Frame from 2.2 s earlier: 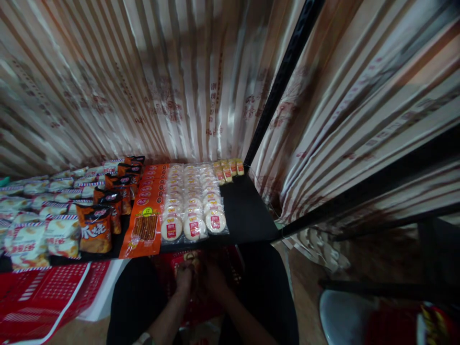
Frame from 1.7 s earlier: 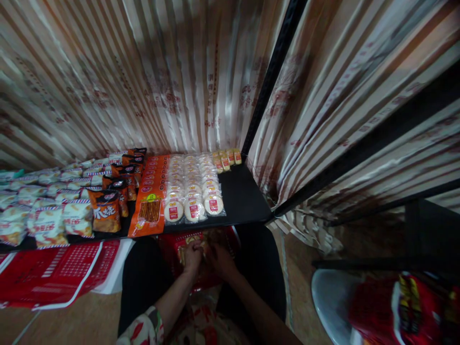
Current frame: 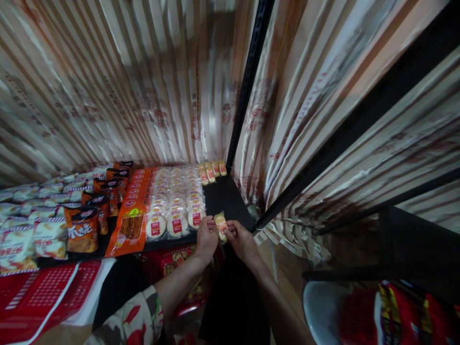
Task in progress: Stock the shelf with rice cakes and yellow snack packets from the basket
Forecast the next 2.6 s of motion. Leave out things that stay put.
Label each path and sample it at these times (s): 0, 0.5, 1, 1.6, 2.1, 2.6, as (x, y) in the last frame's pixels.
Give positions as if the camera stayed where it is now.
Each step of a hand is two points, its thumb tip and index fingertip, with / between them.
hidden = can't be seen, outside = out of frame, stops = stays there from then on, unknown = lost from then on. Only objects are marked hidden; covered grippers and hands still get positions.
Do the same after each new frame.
yellow snack packet: (221, 226) (225, 208) (227, 195) (227, 183) (223, 176) (221, 172)
left hand: (216, 227)/(214, 218) (223, 214)/(223, 206) (228, 201)/(226, 195) (227, 189)/(228, 187) unknown
right hand: (226, 229)/(224, 227) (228, 217)/(227, 212) (229, 205)/(229, 199) (230, 193)/(230, 185) (225, 185)/(227, 178) (221, 181)/(223, 175)

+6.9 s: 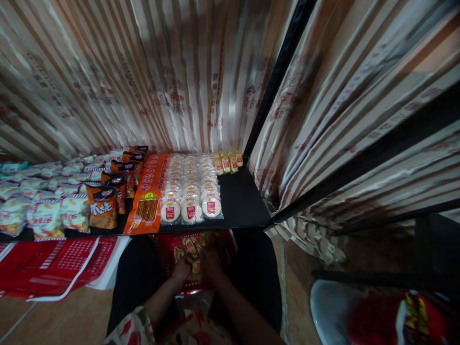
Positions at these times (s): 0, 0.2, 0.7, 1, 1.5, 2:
yellow snack packet: hidden (197, 260) (205, 254) (209, 252) (216, 247) (231, 225)
left hand: (189, 265)/(192, 263) (191, 257)/(193, 257) (195, 250)/(197, 251) (198, 247)/(200, 245) (210, 240)/(208, 230) (227, 221)/(226, 210)
right hand: (203, 254)/(200, 255) (207, 255)/(202, 249) (216, 246)/(210, 240) (221, 246)/(215, 242) (224, 246)/(221, 241) (232, 235)/(231, 222)

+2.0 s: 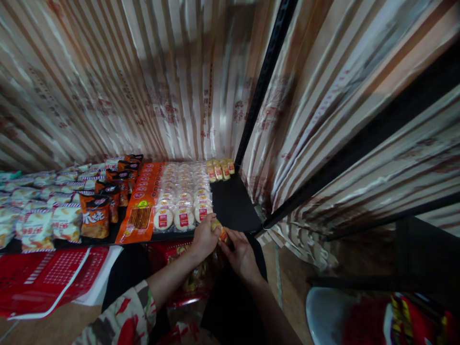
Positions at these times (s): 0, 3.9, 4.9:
yellow snack packet: (219, 231) (233, 170) (233, 170)
left hand: (217, 227)/(217, 216) (237, 202)/(240, 197) (179, 272)/(179, 275)
right hand: (221, 241)/(221, 228) (236, 191)/(232, 185) (189, 275)/(186, 270)

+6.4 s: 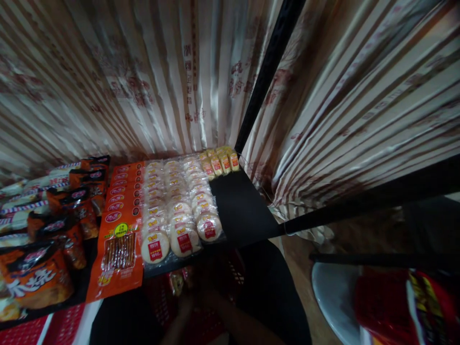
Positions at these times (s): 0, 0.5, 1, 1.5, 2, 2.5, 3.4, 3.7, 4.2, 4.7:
yellow snack packet: hidden hidden (194, 286) (203, 296) (200, 300) (222, 289) (236, 263) (238, 259) (242, 262) (238, 240)

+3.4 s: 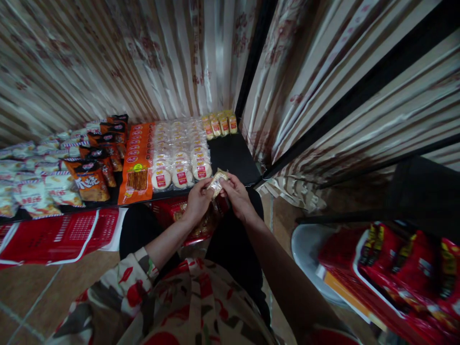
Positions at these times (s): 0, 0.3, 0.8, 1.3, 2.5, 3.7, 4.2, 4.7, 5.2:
yellow snack packet: (217, 184) (218, 181) (220, 181) (220, 168) (225, 165) (223, 141) (217, 132) (213, 128) (212, 126)
left hand: (214, 189)/(215, 180) (212, 192)/(212, 175) (217, 193)/(219, 180) (216, 175)/(216, 169) (226, 155)/(224, 165) (220, 142)/(222, 140) (217, 142)/(220, 142) (213, 144)/(216, 143) (214, 141)/(218, 136)
right hand: (220, 180)/(221, 175) (222, 175)/(224, 174) (225, 175)/(228, 175) (231, 165)/(229, 165) (230, 173)/(225, 158) (222, 155)/(224, 148) (218, 145)/(220, 138) (216, 141)/(217, 133) (216, 140)/(217, 133)

